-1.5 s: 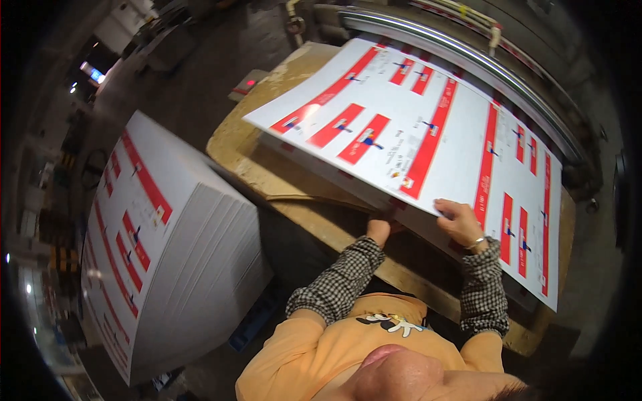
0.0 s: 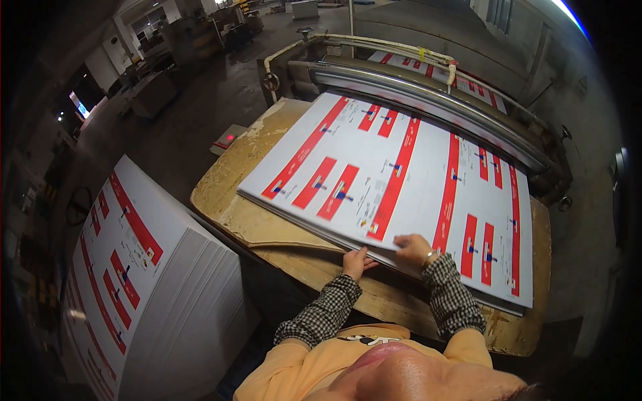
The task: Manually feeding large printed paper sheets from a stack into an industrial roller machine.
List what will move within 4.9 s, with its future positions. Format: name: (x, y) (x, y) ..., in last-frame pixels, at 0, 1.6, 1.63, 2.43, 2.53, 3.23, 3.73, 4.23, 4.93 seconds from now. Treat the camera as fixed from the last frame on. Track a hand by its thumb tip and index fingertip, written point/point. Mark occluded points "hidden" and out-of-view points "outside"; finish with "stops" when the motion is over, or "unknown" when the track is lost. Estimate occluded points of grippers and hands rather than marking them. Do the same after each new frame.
red and white printed sheet: hidden (408, 205) (411, 203) (420, 185) (423, 188) (419, 177) (435, 137) hidden hidden
red and white printed sheet: hidden hidden hidden hidden hidden hidden (416, 196) (423, 185) (430, 133)
right hand: (397, 251)/(396, 243) (392, 269)/(392, 238) (394, 265)/(394, 236) (387, 264)/(394, 237) (389, 269)/(394, 241) (396, 249)/(397, 243) (387, 262)/(387, 239) stops

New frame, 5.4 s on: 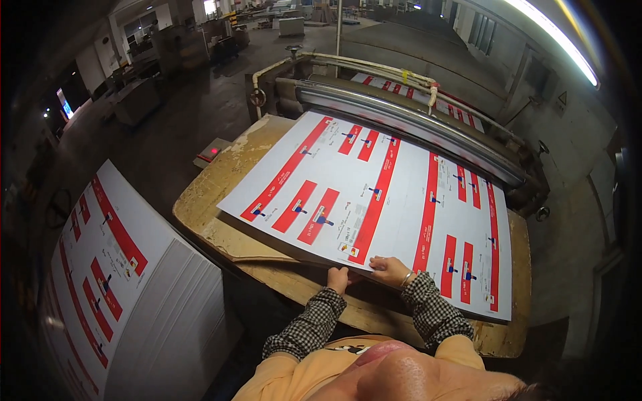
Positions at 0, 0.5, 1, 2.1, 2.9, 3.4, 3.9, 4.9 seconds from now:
red and white printed sheet: (396, 198) (401, 167) hidden hidden hidden hidden hidden hidden
red and white printed sheet: hidden (382, 228) (394, 193) (406, 175) hidden hidden hidden hidden
red and white printed sheet: hidden hidden hidden (373, 235) (396, 199) (404, 169) hidden hidden
red and white printed sheet: hidden hidden hidden hidden hidden (384, 226) (399, 192) (411, 149)
right hand: (373, 273)/(372, 263) (365, 280)/(367, 248) (381, 248)/(382, 250) (366, 250)/(372, 240) (374, 271)/(369, 260) (364, 280)/(364, 247) (376, 257)/(372, 251) (362, 274)/(362, 249)

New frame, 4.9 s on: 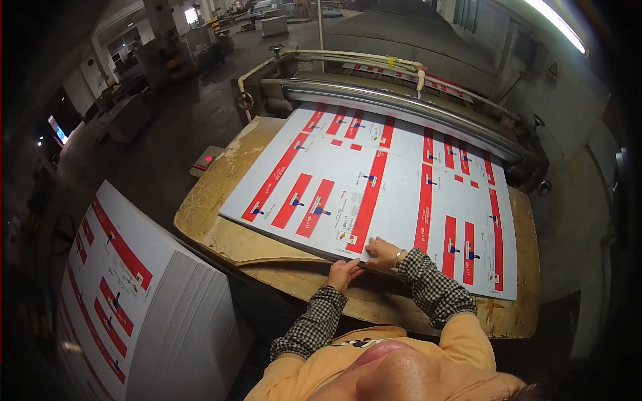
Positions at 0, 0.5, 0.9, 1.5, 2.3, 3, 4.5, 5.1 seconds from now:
red and white printed sheet: (391, 195) (392, 192) (392, 189) (392, 193) (390, 195) (397, 165) hidden hidden
red and white printed sheet: hidden hidden hidden hidden hidden (368, 241) (402, 141) hidden
red and white printed sheet: hidden hidden hidden hidden hidden hidden (386, 196) (393, 181)
left hand: (355, 258)/(357, 258) (352, 255)/(355, 254) (352, 251)/(354, 252) (367, 256)/(371, 251) (364, 265)/(361, 259) (360, 257)/(357, 254) (367, 264)/(367, 256) (362, 267)/(360, 261)
right hand: (366, 266)/(364, 241) (370, 275)/(372, 248) (367, 266)/(372, 256) (376, 260)/(377, 249) (377, 256)/(379, 252) (378, 224)/(383, 221) (379, 250)/(380, 248) (376, 244)/(377, 236)

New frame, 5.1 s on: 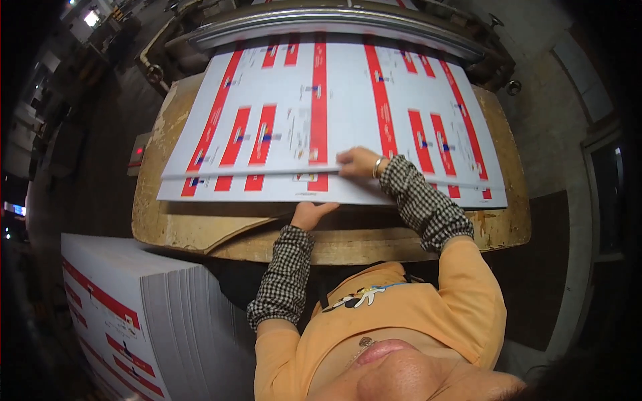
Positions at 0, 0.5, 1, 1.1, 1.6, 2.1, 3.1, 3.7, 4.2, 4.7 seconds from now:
red and white printed sheet: (343, 100) (343, 54) hidden hidden hidden hidden hidden hidden hidden hidden
red and white printed sheet: (339, 190) (340, 123) (340, 105) (339, 94) (343, 51) hidden hidden hidden hidden hidden
red and white printed sheet: hidden hidden hidden (325, 188) (336, 120) (339, 108) hidden hidden hidden hidden
red and white printed sheet: hidden hidden hidden hidden hidden hidden (327, 102) (333, 70) hidden hidden
red and white printed sheet: hidden hidden hidden hidden hidden hidden (276, 186) (330, 147) (337, 101) (341, 96)
left hand: (335, 204)/(332, 197) (337, 203)/(334, 193) (338, 200)/(334, 189) (338, 203)/(333, 192) (338, 204)/(333, 191) (336, 202)/(332, 189) (336, 202)/(331, 188) (336, 202)/(329, 184) (336, 198)/(333, 188) (330, 196)/(328, 193)
right hand: (343, 174)/(342, 164) (347, 195)/(341, 177) (346, 189)/(342, 180) (342, 174)/(338, 165) (347, 196)/(338, 171) (349, 189)/(343, 179) (347, 181)/(343, 177) (334, 195)/(330, 162) (344, 172)/(338, 167) (336, 177)/(331, 165)

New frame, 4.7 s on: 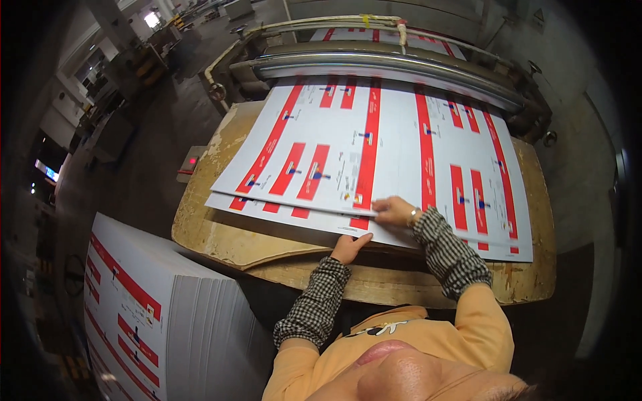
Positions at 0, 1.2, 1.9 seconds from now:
red and white printed sheet: (366, 226) (389, 143) (361, 113)
left hand: (369, 236)/(367, 233) (364, 236)/(363, 225) (352, 261)/(350, 250)
right hand: (377, 218)/(374, 207) (379, 217)/(375, 212) (338, 226)/(340, 227)

